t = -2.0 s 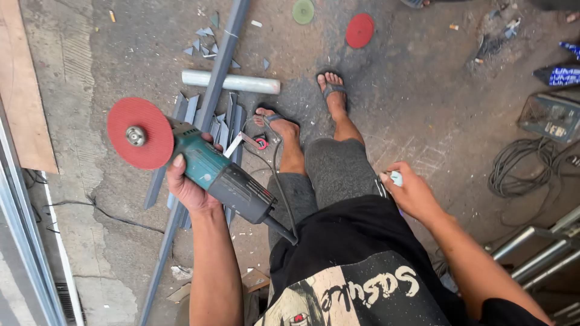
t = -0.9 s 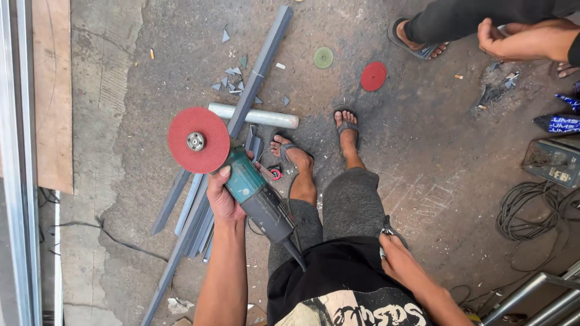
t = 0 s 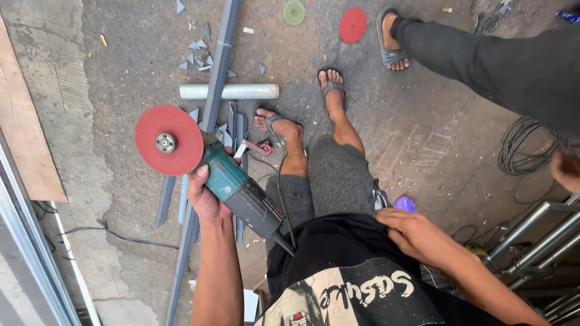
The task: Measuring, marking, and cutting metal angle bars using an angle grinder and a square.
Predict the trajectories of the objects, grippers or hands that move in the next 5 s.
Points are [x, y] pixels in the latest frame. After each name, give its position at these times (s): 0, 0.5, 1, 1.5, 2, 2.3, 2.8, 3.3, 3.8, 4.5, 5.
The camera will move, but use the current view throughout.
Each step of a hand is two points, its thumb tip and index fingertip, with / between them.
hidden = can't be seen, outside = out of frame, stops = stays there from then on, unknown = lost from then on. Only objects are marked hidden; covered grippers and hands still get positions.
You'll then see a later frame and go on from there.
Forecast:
teal angle grinder with red disc: [220, 174] [225, 171] [224, 177] [232, 171] [232, 164] [223, 162] [228, 160] [258, 107] [276, 80] [283, 81] [280, 83]
left hand: [207, 170]/[207, 144] [211, 164]/[213, 137] [210, 171]/[209, 145] [219, 166]/[214, 140] [221, 154]/[220, 132] [209, 155]/[210, 133] [214, 151]/[212, 128] [251, 100]/[249, 80] [271, 72]/[257, 60] [277, 73]/[262, 62] [274, 77]/[258, 65]
right hand: [396, 232]/[373, 221] [399, 202]/[390, 196] [382, 199]/[380, 195] [388, 213]/[387, 211] [388, 208]/[387, 206] [398, 218]/[401, 221] [392, 213]/[395, 204] [352, 128]/[353, 117] [285, 48]/[280, 44] [280, 48]/[259, 55] [286, 55]/[259, 58]

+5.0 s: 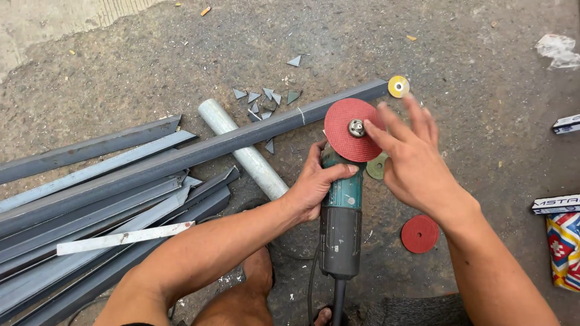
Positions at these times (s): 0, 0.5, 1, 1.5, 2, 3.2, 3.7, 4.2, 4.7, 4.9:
teal angle grinder with red disc: [344, 188] [352, 194] [358, 195] [350, 174] [344, 176] [373, 121] [347, 131] [347, 150] [344, 155] [345, 155]
long gray steel angle bar: [190, 155] [190, 155] [190, 155] [190, 155] [190, 155] [190, 155] [190, 155] [204, 150] stops
left hand: [354, 168]/[336, 142] [368, 177]/[347, 140] [383, 191]/[380, 145] [364, 161]/[354, 115] [358, 162]/[357, 119] [355, 205]/[343, 149] [261, 164]/[272, 140] [222, 160]/[220, 140] [219, 160]/[219, 144] [218, 160]/[219, 145]
right hand: [403, 159]/[366, 123] [352, 155]/[363, 101] [376, 191]/[358, 146] [347, 134]/[351, 83] [348, 160]/[337, 102] [356, 140]/[355, 133] [329, 155]/[343, 140] [338, 175]/[348, 157] [335, 179]/[346, 164] [336, 179]/[346, 164]

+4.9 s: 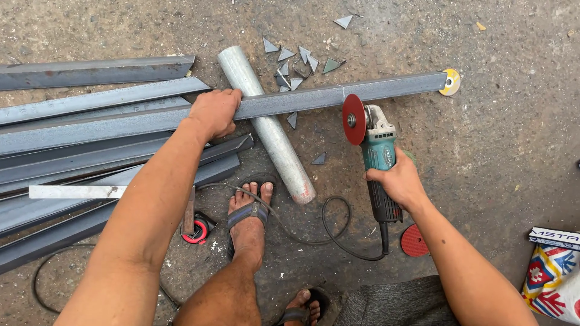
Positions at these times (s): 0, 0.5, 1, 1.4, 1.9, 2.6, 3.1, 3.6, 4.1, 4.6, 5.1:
teal angle grinder with red disc: [379, 154] [377, 154] [378, 153] [380, 149] [379, 149] [378, 144] [378, 142] [378, 139] [378, 140] [380, 141] [383, 144]
right hand: [362, 179]/[377, 164] [363, 180]/[375, 163] [365, 178]/[377, 162] [366, 172]/[376, 157] [363, 173]/[378, 157] [364, 168]/[377, 152] [363, 166]/[376, 150] [363, 163]/[377, 147] [361, 164]/[377, 145] [360, 164]/[377, 146] [367, 166]/[386, 151]

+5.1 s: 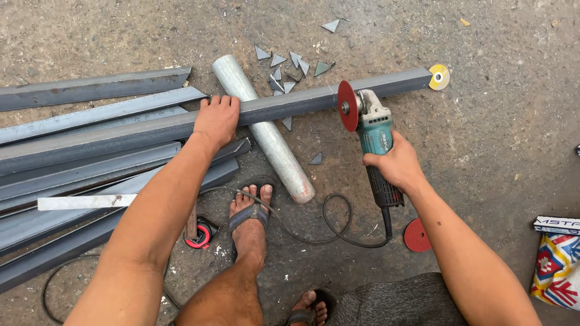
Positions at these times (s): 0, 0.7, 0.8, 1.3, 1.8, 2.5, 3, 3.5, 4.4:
right hand: [361, 162]/[379, 147] [358, 162]/[371, 147] [357, 162]/[372, 147] [357, 158]/[373, 140] [359, 162]/[374, 143] [359, 152]/[376, 134] [360, 156]/[375, 140] [358, 164]/[375, 146] [359, 156]/[375, 138]

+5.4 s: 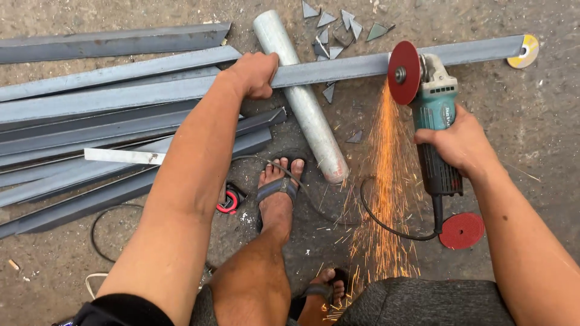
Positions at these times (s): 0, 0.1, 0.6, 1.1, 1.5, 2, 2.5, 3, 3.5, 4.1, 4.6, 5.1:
teal angle grinder with red disc: [434, 114] [434, 114] [432, 120] [432, 121] [432, 116] [432, 118] [431, 119] [431, 113] [433, 126] [450, 130] [426, 127] [425, 127]
long gray steel angle bar: [256, 80] [258, 79] [259, 80] [256, 81] [257, 81] [255, 80] [253, 79] [253, 79] [249, 83] [246, 89] stops
left hand: [262, 88]/[268, 77] [262, 87]/[268, 77] [261, 88]/[267, 77] [260, 89]/[266, 77] [265, 91]/[267, 74] [264, 90]/[267, 72] [265, 89]/[268, 71] [265, 88]/[268, 72] [269, 97]/[272, 73] [264, 98]/[269, 78] [262, 105]/[266, 82] [260, 103]/[263, 82]
right hand: [418, 138]/[431, 121] [421, 139]/[433, 123] [420, 144]/[431, 129] [419, 144]/[430, 130] [409, 143]/[432, 123] [409, 144]/[430, 124] [407, 146]/[432, 124] [409, 141]/[432, 121] [410, 151]/[431, 134] [420, 153]/[442, 139] [403, 149]/[428, 135] [404, 150]/[427, 138]

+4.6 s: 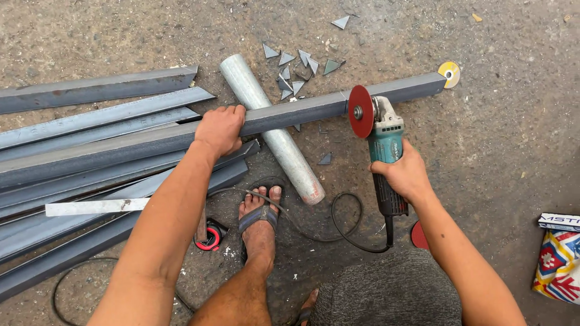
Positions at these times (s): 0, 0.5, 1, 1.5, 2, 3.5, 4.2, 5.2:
teal angle grinder with red disc: [385, 148] [385, 147] [386, 144] [385, 148] [386, 139] [388, 138] [387, 136] [386, 142]
right hand: [370, 169]/[388, 154] [370, 170]/[387, 156] [371, 167]/[388, 150] [369, 173]/[387, 153] [369, 163]/[387, 146] [372, 163]/[389, 145] [372, 160]/[389, 142] [369, 168]/[387, 149]

